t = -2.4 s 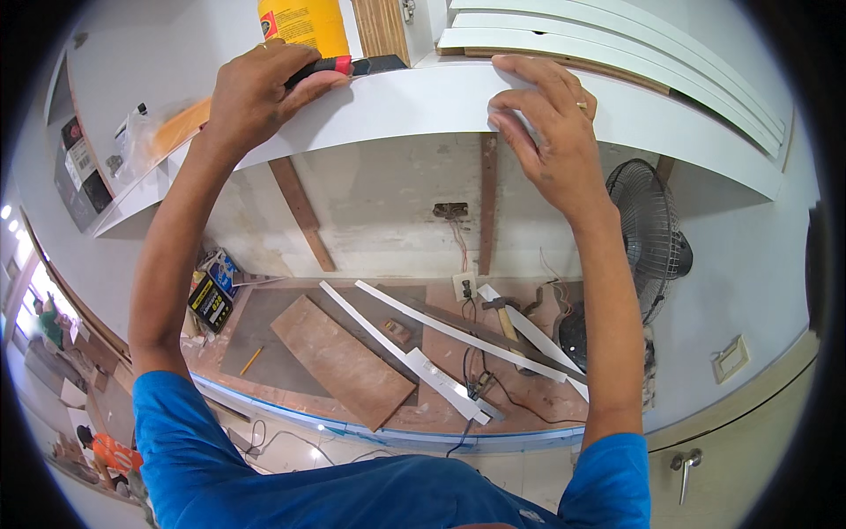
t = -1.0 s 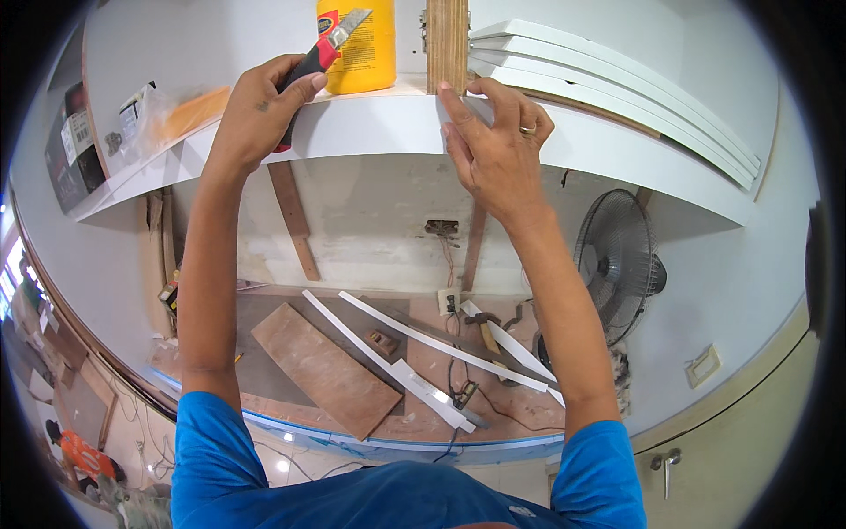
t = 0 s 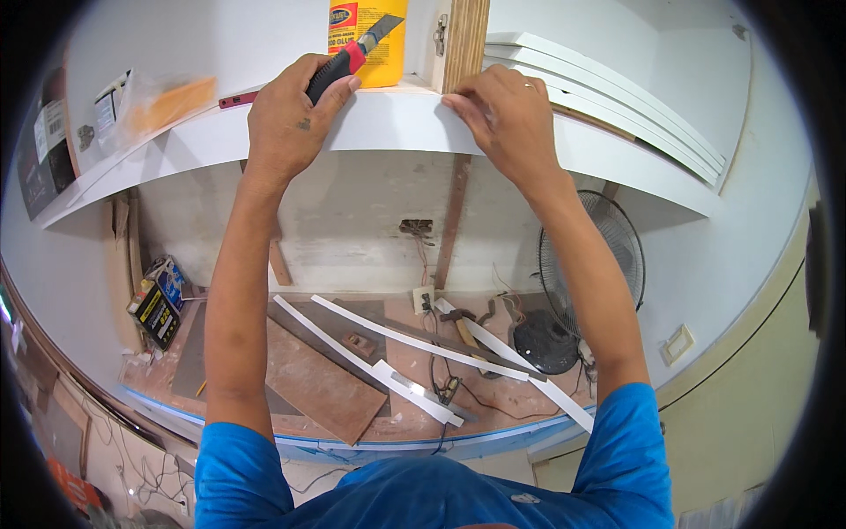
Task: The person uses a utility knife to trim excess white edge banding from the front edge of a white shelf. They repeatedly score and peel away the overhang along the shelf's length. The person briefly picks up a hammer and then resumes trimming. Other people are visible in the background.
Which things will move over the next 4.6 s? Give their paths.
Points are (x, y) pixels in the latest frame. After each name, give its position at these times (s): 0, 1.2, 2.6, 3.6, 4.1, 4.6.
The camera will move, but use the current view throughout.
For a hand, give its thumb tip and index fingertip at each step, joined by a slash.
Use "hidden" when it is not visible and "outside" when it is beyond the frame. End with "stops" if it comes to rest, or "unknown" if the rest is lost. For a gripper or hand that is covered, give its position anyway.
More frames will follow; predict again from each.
red and black utility knife: (346, 61) (356, 58) (355, 58) (352, 59) (415, 73) (414, 78)
left hand: (359, 78)/(333, 71) (362, 80)/(334, 72) (361, 77)/(336, 72) (358, 80)/(340, 67) (410, 84)/(394, 61) (401, 90)/(394, 64)
right hand: (457, 103)/(468, 95) (468, 91)/(467, 83) (493, 114)/(482, 100) (573, 107)/(574, 115) (506, 113)/(498, 75) (493, 118)/(475, 88)

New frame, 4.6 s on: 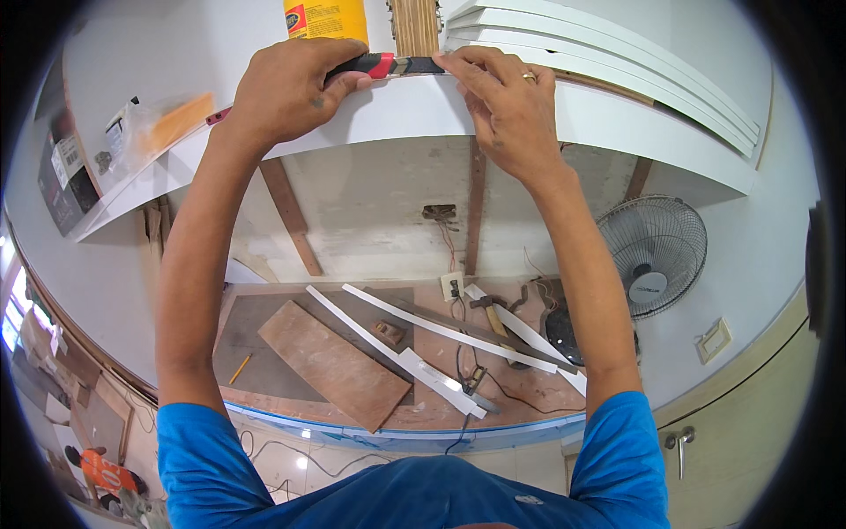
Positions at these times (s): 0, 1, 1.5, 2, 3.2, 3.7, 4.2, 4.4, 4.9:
red and black utility knife: (377, 65) (372, 53) (368, 50) (349, 61) (372, 68) (368, 66) (375, 87) stops
left hand: (363, 80)/(356, 55) (343, 61)/(349, 40) (335, 56)/(343, 39) (323, 71)/(329, 50) (356, 84)/(356, 56) (341, 81)/(345, 58) (349, 104)/(362, 70) stops
right hand: (471, 93)/(440, 63) (478, 92)/(430, 73) (481, 92)/(424, 73) (468, 90)/(410, 75) (477, 91)/(421, 69) (473, 90)/(422, 60) (404, 104)/(400, 112) (394, 82)/(383, 112) (397, 81)/(380, 107)

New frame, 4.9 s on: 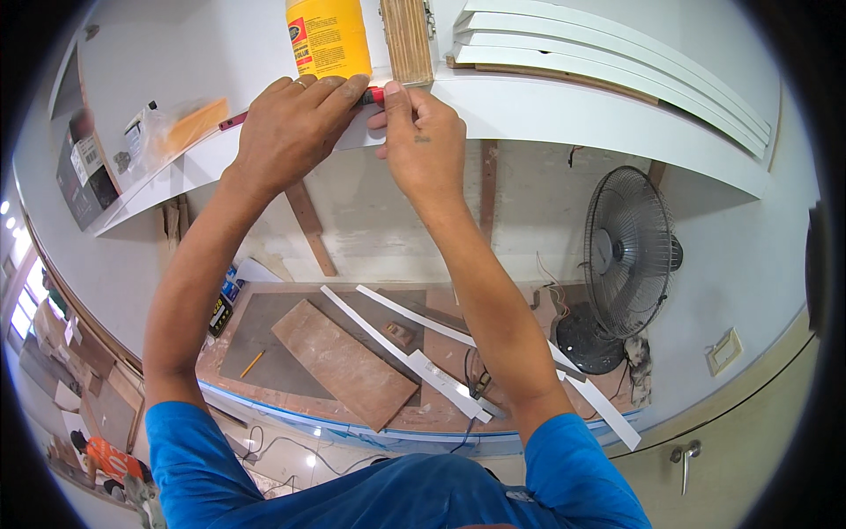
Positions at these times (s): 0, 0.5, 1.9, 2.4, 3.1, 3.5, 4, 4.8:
left hand: (347, 112)/(360, 81) (334, 112)/(344, 88) (328, 117)/(345, 85) (345, 115)/(365, 83) (346, 118)/(360, 86) (348, 119)/(358, 89) stops
right hand: (392, 87)/(378, 113) (388, 83)/(361, 107) (381, 86)/(359, 107) (402, 84)/(374, 106) stops

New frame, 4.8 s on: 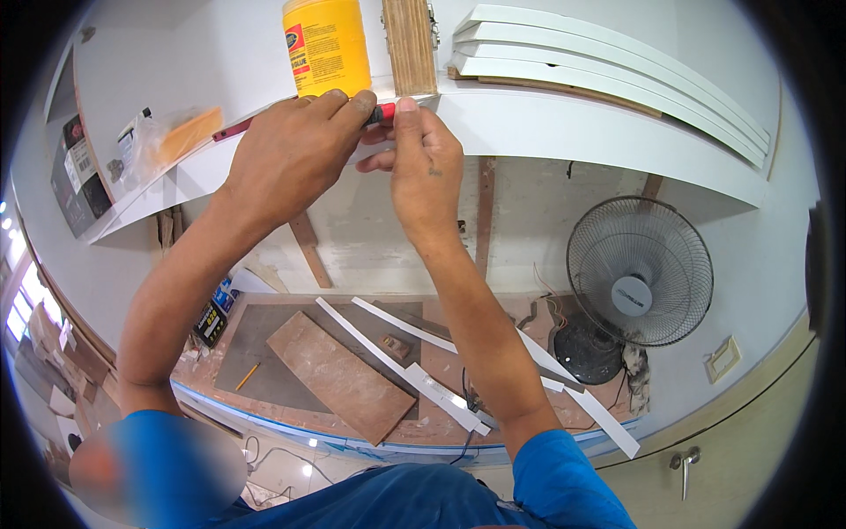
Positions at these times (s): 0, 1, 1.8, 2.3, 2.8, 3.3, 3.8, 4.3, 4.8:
red and black utility knife: (382, 114) (369, 111) (374, 121) (380, 118) (383, 118) (379, 117) (381, 117) (379, 114) (281, 119)
left hand: (352, 136)/(365, 101) (331, 131)/(346, 105) (333, 146)/(353, 107) (342, 143)/(359, 104) (343, 141)/(361, 104) (342, 141)/(360, 101) (343, 142)/(358, 105) (337, 133)/(347, 109) (270, 157)/(269, 120)
right hand: (411, 99)/(374, 121) (399, 97)/(360, 118) (401, 106)/(366, 134) (408, 102)/(373, 135) (408, 101)/(374, 133) (406, 101)/(370, 132) (406, 100)/(371, 132) (406, 98)/(364, 126) (372, 163)/(365, 158)

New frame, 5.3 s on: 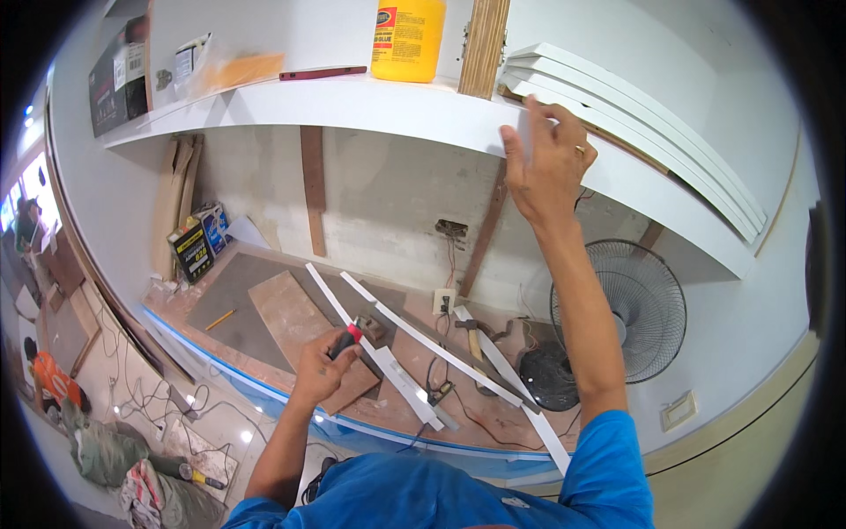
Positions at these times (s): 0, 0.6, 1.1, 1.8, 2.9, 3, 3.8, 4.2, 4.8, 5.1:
red and black utility knife: (349, 337) (375, 380) (467, 381) (420, 416) (383, 451) (384, 449) (401, 455) (421, 441) (519, 460) (543, 486)
left hand: (360, 351)/(357, 341) (386, 394)/(381, 374) (466, 402)/(459, 369) (425, 422)/(429, 417) (383, 455)/(388, 454) (385, 457)/(390, 458) (399, 460)/(403, 469) (419, 442)/(419, 450) (472, 401)/(467, 406) (476, 345)/(465, 334)
right hand: (503, 139)/(518, 102) (472, 251)/(472, 227) (471, 370)/(462, 364) (430, 406)/(423, 401) (386, 447)/(377, 441) (388, 449)/(379, 443) (393, 469)/(402, 450) (410, 455)/(422, 435) (514, 469)/(517, 455) (538, 491)/(538, 486)

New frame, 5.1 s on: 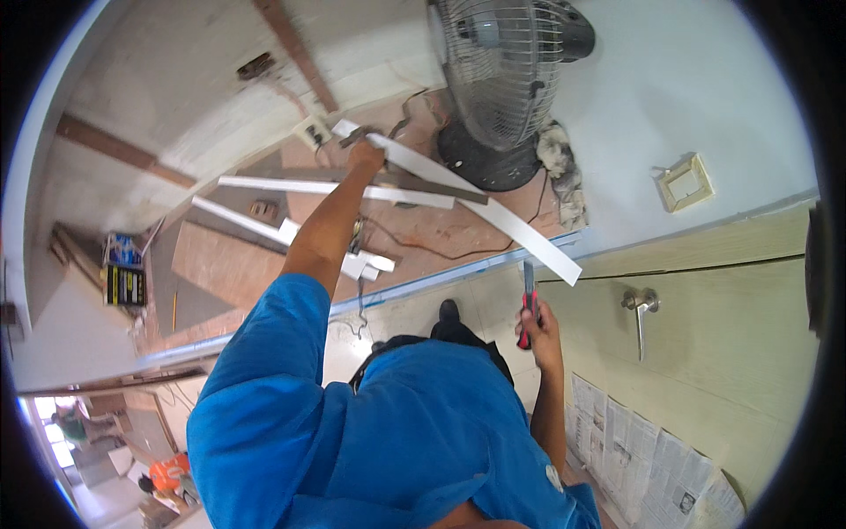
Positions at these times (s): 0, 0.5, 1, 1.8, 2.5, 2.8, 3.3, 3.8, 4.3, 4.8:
red and black utility knife: (529, 304) (542, 319) (532, 302) hidden hidden hidden hidden hidden hidden hidden
claw hammer with wooden handle: (371, 149) (367, 149) (357, 88) (341, 292) (302, 335) stops
left hand: (383, 152)/(367, 146) (374, 147)/(368, 145) (362, 87)/(346, 78) (355, 289)/(346, 267) (313, 338)/(304, 317) (309, 336)/(301, 315) (309, 333)/(301, 313) (306, 332)/(300, 315) (313, 334)/(306, 314) (314, 335)/(308, 316)
right hand: (524, 314)/(524, 304) (538, 325)/(537, 316) (526, 310)/(525, 298) unknown

